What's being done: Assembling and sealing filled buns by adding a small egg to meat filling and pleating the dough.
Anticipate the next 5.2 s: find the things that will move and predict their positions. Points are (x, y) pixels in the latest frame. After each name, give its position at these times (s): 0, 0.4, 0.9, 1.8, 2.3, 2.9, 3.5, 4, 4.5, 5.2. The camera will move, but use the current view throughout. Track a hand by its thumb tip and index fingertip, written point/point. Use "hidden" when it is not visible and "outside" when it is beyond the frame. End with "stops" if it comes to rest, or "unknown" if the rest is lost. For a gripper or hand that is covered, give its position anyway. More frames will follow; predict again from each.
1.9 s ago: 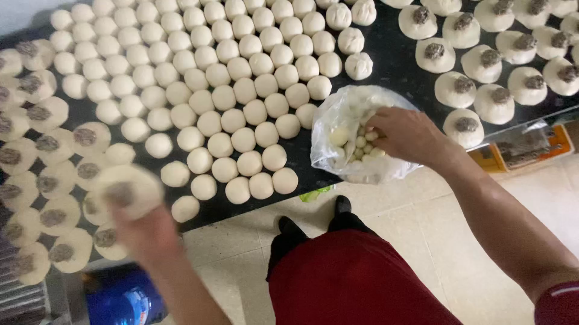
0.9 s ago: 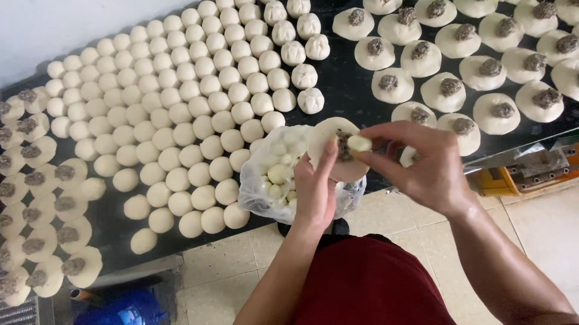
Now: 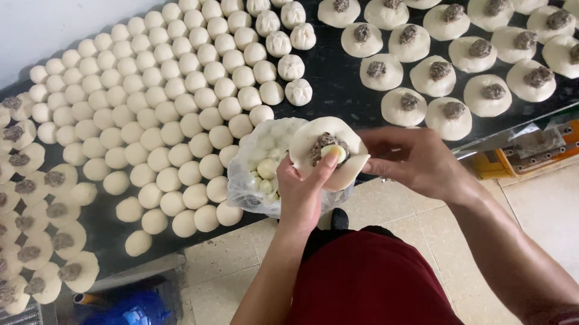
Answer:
meat-filled dough bun: (328, 153) (340, 171) (348, 177) (348, 169) (350, 172) (337, 192) (321, 179) (333, 86) (323, 52) (318, 56)
meat-filled dough bun: (406, 147) (406, 147) (406, 147) (406, 147) (406, 147) (406, 147) (406, 147) (406, 147) (406, 147) (422, 149)
small peeled egg: (333, 153) (346, 166) hidden hidden hidden hidden hidden hidden hidden hidden
left hand: (330, 155)/(326, 138) (345, 165)/(350, 150) (346, 178)/(359, 158) (331, 163)/(348, 150) (316, 169)/(339, 149) (274, 175)/(331, 158) (327, 167)/(331, 156) (283, 170)/(310, 166) unknown
right hand: (365, 167)/(361, 140) (377, 169)/(367, 144) (374, 175)/(364, 151) (371, 176)/(368, 171) (374, 171)/(371, 162) (359, 194)/(354, 187) (338, 193)/(333, 177) (338, 82)/(339, 78) (326, 43)/(327, 39) (470, 101)/(464, 90)

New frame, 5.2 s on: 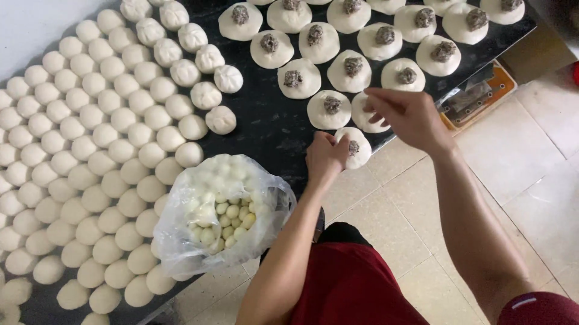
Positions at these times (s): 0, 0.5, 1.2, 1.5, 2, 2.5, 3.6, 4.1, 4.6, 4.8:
meat-filled dough bun: (353, 147) (365, 163) (206, 281) (210, 262) (197, 263) (218, 256) (235, 246) (227, 237) (243, 265) (234, 261)
small peeled egg: hidden hidden (215, 228) (216, 240) (193, 264) (213, 262) hidden hidden hidden hidden
left hand: (348, 136)/(333, 140) (382, 171)/(351, 147) (193, 287)/(203, 267) (190, 269)/(210, 243) (187, 276)/(192, 239) (207, 270)/(209, 238) (239, 249)/(234, 223) (220, 254)/(219, 223) (222, 280)/(240, 240) (185, 279)/(220, 236)
right hand: (376, 101)/(369, 89) (316, 137)/(307, 123) (221, 235)/(209, 222) (227, 252)/(213, 234) (252, 263)/(223, 250) (258, 251)/(247, 227) (265, 248)/(254, 239) (261, 244)/(255, 232) (264, 254)/(246, 235) (260, 259)/(248, 249)

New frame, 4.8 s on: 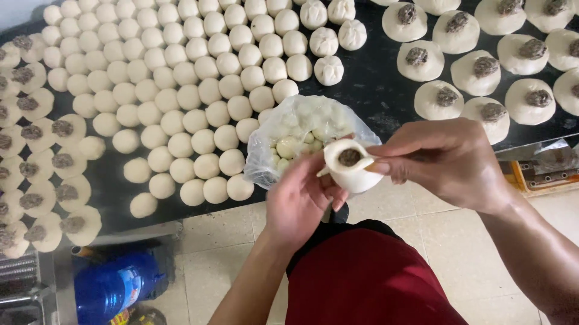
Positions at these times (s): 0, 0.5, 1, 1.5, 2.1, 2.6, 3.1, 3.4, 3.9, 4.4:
meat-filled dough bun: (352, 166) (347, 182) (334, 166) (351, 167) (367, 66) (357, 63) stops
meat-filled dough bun: (439, 101) (439, 101) (439, 101) (439, 101) (439, 101) (439, 101) (436, 101) (457, 99) (415, 135) (277, 209)
left hand: (312, 158)/(347, 140) (346, 180)/(365, 153) (296, 142)/(341, 140) (320, 133)/(365, 136) (323, 155)/(335, 152) (415, 122)/(418, 119) (450, 84)/(415, 89) (468, 104)/(449, 84) (414, 135)/(418, 116) (249, 207)/(273, 188)
right hand: (382, 171)/(376, 158) (376, 194)/(361, 180) (361, 207)/(345, 145) (369, 180)/(365, 167) (371, 63)/(374, 58) (376, 48)/(376, 39) (504, 92)/(498, 76) (510, 107)/(508, 88) (457, 67)/(444, 58) (301, 102)/(297, 99)

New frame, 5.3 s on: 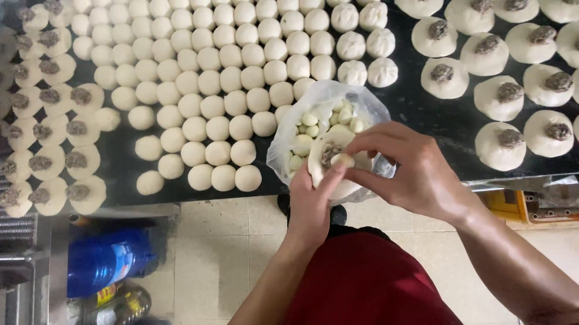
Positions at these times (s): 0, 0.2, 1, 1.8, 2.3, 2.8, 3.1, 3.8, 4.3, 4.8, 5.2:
meat-filled dough bun: (337, 162) (336, 162) (353, 164) (357, 168) (364, 176) (374, 165) (378, 168) (366, 180) (359, 174) (369, 183) (419, 112)
small peeled egg: (342, 162) (334, 159) (358, 162) hidden hidden hidden hidden hidden hidden hidden hidden
left hand: (334, 160)/(343, 147) (334, 159)/(338, 144) (361, 163)/(355, 141) (362, 174)/(361, 148) (366, 179)/(366, 161) (367, 158)/(380, 143) (360, 157)/(383, 146) (363, 177)/(380, 154) (317, 146)/(357, 151) (327, 148)/(369, 144) (298, 164)/(297, 156)
right hand: (350, 177)/(348, 148) (366, 184)/(356, 153) (392, 172)/(387, 154) (388, 178)/(382, 158) (387, 179)/(377, 158) (397, 186)/(389, 172) (401, 173)/(394, 158) (389, 192)/(381, 181) (369, 211)/(362, 150) (385, 195)/(383, 183) (426, 115)/(433, 109)

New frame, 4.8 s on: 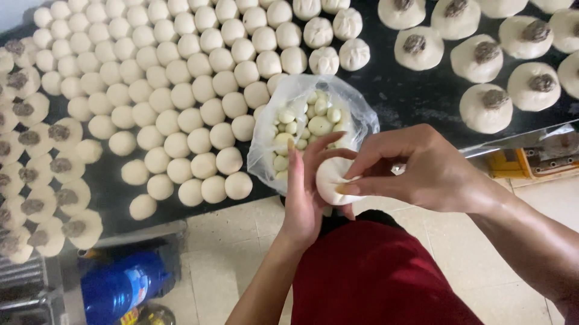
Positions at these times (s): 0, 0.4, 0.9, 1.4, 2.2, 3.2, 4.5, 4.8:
meat-filled dough bun: (338, 181) (391, 98) (380, 91) (417, 65) (494, 15) outside hidden hidden
meat-filled dough bun: hidden outside outside outside outside (251, 167) (293, 154) (297, 152)
left hand: (292, 150)/(339, 139) (273, 168)/(273, 159) (257, 145)/(258, 142) outside outside (235, 165)/(239, 149) (293, 152)/(295, 135) (291, 149)/(295, 131)
right hand: (359, 190)/(357, 177) (399, 100)/(406, 92) (382, 91)/(391, 87) (420, 68)/(425, 64) (502, 12)/(499, 10) outside (333, 171)/(318, 140) (333, 171)/(328, 152)

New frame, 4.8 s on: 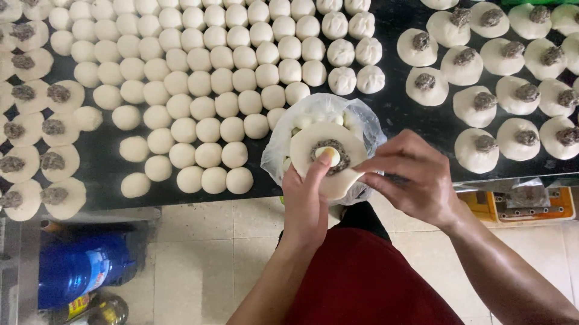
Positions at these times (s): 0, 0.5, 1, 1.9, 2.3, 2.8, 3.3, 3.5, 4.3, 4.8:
meat-filled dough bun: (327, 159) (347, 174) (366, 183) (375, 183) (383, 184) (370, 197) (370, 180) (389, 176) (510, 90) (507, 32)
meat-filled dough bun: (417, 46) (417, 46) (417, 46) (417, 46) (417, 46) (417, 46) (417, 46) (417, 46) (406, 56) (421, 44)
small peeled egg: (327, 156) (346, 171) hidden hidden hidden hidden hidden hidden hidden hidden
left hand: (323, 154)/(324, 138) (348, 172)/(347, 155) (366, 178)/(370, 167) (362, 181)/(378, 167) (350, 176)/(380, 162) (362, 192)/(384, 167) (342, 154)/(376, 157) (388, 161)/(391, 153) (404, 37)/(383, 48) (429, 55)/(405, 51)
right hand: (359, 181)/(360, 163) (385, 177)/(382, 154) (393, 187)/(386, 158) (401, 198)/(395, 187) (408, 192)/(403, 181) (390, 208)/(383, 191) (379, 214)/(377, 159) (401, 198)/(400, 167) (518, 99)/(516, 92) (515, 35)/(511, 32)

